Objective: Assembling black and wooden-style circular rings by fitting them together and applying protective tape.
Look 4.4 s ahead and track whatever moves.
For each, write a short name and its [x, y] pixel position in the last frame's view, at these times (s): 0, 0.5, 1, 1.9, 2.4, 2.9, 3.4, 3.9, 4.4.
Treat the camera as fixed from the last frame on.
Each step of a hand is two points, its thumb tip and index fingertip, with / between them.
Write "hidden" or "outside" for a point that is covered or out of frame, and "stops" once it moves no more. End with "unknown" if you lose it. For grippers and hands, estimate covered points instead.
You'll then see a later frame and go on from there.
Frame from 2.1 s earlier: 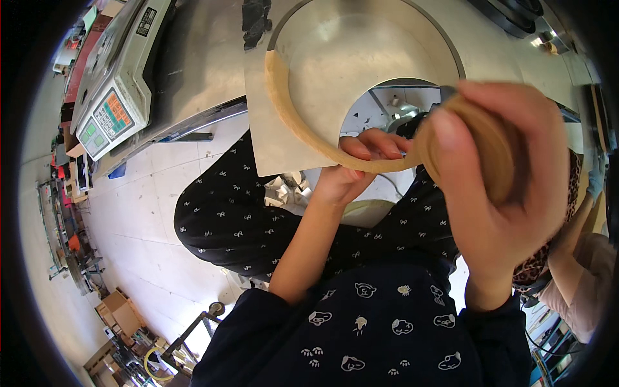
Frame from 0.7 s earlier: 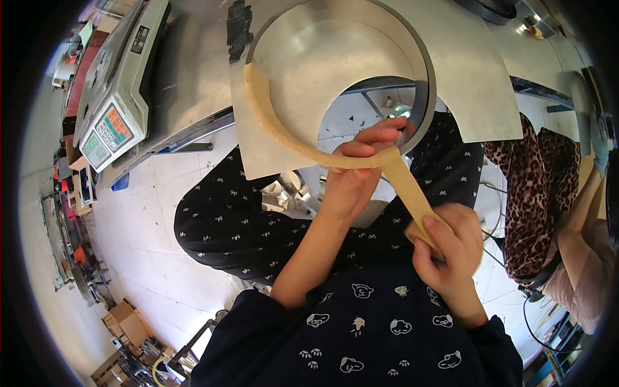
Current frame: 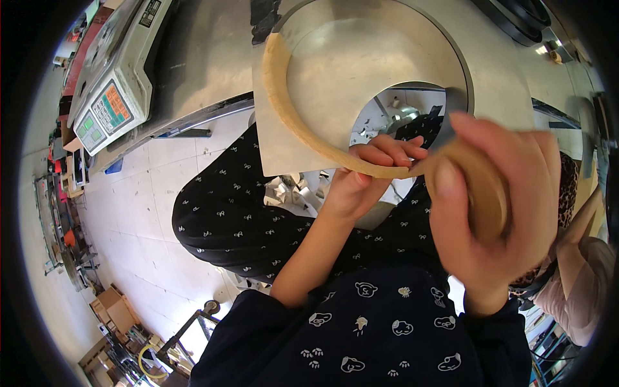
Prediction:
metal ring partly wrapped in tan tape: [368, 82] [366, 84] [359, 87] [363, 87] [362, 89] [359, 89] [370, 89] [361, 97] [364, 97]
roll of tan tape: [469, 192] [403, 117] [401, 189] [501, 195] [405, 125] [415, 194] [464, 250] [417, 133] [394, 142]
left hand: [357, 180]/[388, 165] [371, 122]/[414, 90] [383, 173]/[407, 150] [381, 177]/[395, 156] [402, 140]/[408, 101] [397, 183]/[418, 163] [391, 199]/[402, 161] [382, 168]/[399, 134] [380, 154]/[399, 112]
right hand: [456, 166]/[466, 119] [391, 105]/[415, 111] [409, 206]/[438, 180] [468, 170]/[492, 129] [389, 111]/[405, 98] [404, 200]/[436, 176] [446, 245]/[464, 223] [405, 131]/[411, 107] [493, 319]/[532, 270]

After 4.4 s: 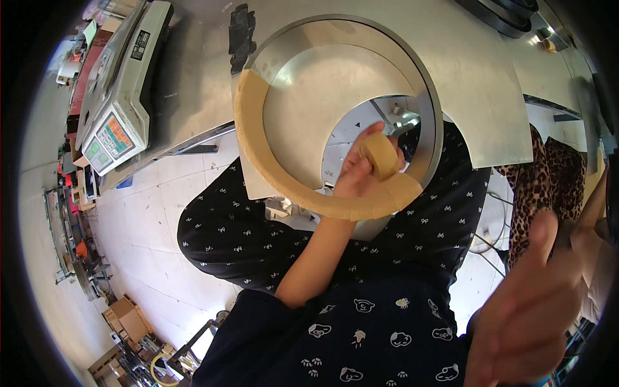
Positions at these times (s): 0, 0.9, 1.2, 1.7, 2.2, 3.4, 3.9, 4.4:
metal ring partly wrapped in tan tape: [339, 116] [339, 116] [339, 116] [353, 100] [375, 88] [371, 87] [369, 91] [369, 91]
roll of tan tape: [379, 155] [433, 224] [439, 234] [428, 258] [408, 246] [431, 148] [390, 127] [398, 133]
left hand: [364, 168]/[385, 124] [375, 306]/[380, 282] [241, 80]/[223, 53] [293, 30]/[292, 11] [372, 195]/[395, 166] [380, 191]/[384, 172] [387, 246]/[398, 235] [381, 128]/[400, 106]
right hand: [465, 344]/[505, 299] [432, 234]/[443, 215] [436, 243]/[445, 221] [424, 262]/[429, 241] [406, 252]/[404, 231] [424, 122]/[420, 93] [384, 116]/[400, 120] [408, 89]/[426, 89]

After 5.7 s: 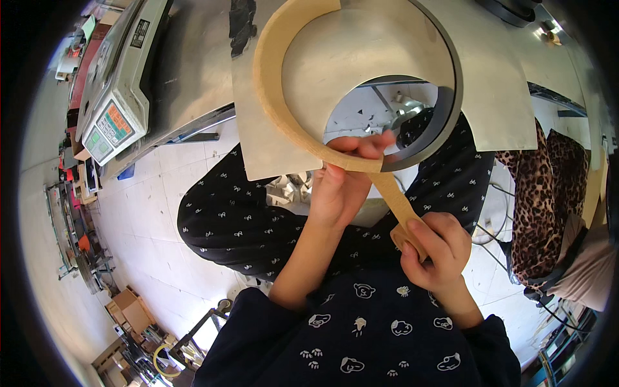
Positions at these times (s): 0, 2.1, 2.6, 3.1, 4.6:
roll of tan tape: [410, 241] [387, 135] [417, 199] [464, 274] [453, 278]
left hand: [328, 179]/[352, 143] [388, 147]/[396, 111] [375, 190]/[380, 139] [336, 176]/[349, 152] [351, 186]/[358, 169]
right hand: [404, 239]/[404, 218] [441, 155]/[462, 136] [405, 206]/[419, 191] [440, 262]/[458, 228] [432, 280]/[446, 240]

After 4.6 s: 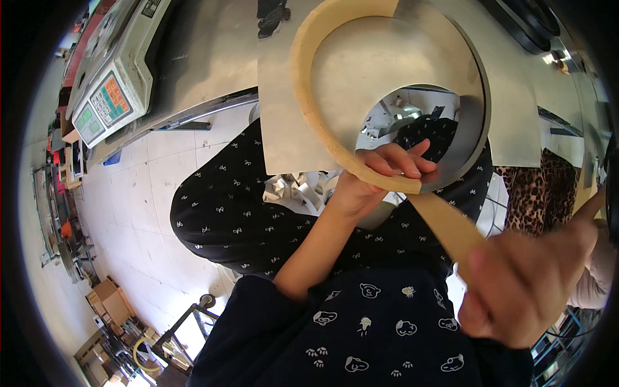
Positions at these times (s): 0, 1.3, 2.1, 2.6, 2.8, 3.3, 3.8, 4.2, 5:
metal ring partly wrapped in tan tape: [391, 92] [371, 92] [383, 84] [384, 92] [384, 93] [373, 90] [369, 86] [373, 88] [376, 93]
roll of tan tape: [488, 281] [412, 193] [469, 271] [485, 208] [447, 153] [418, 143] [412, 193] [440, 225] [476, 186]
left hand: [375, 190]/[387, 174] [393, 174]/[409, 158] [376, 186]/[399, 165] [385, 192]/[404, 175] [372, 183]/[409, 161] [405, 138]/[411, 101] [395, 181]/[420, 161] [396, 205]/[402, 144] [376, 194]/[397, 175]
right hand: [469, 284]/[484, 248] [406, 218]/[436, 192] [458, 265]/[471, 240] [474, 188]/[475, 153] [426, 130]/[432, 121] [412, 101]/[427, 101] [404, 211]/[440, 185] [428, 227]/[442, 214] [455, 151]/[469, 112]

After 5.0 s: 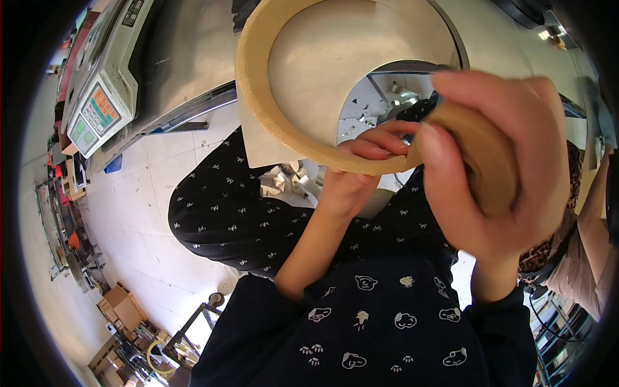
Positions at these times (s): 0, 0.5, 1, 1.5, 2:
roll of tan tape: [469, 163] [385, 114] [403, 180] [434, 201] [442, 231]
left hand: [364, 181]/[385, 158] [370, 111]/[385, 81] [376, 170]/[401, 145] [271, 197]/[273, 139] outside
right hand: [440, 123]/[450, 73] [360, 99]/[377, 90] [392, 189]/[424, 170] [422, 208]/[438, 197] [420, 231]/[430, 223]

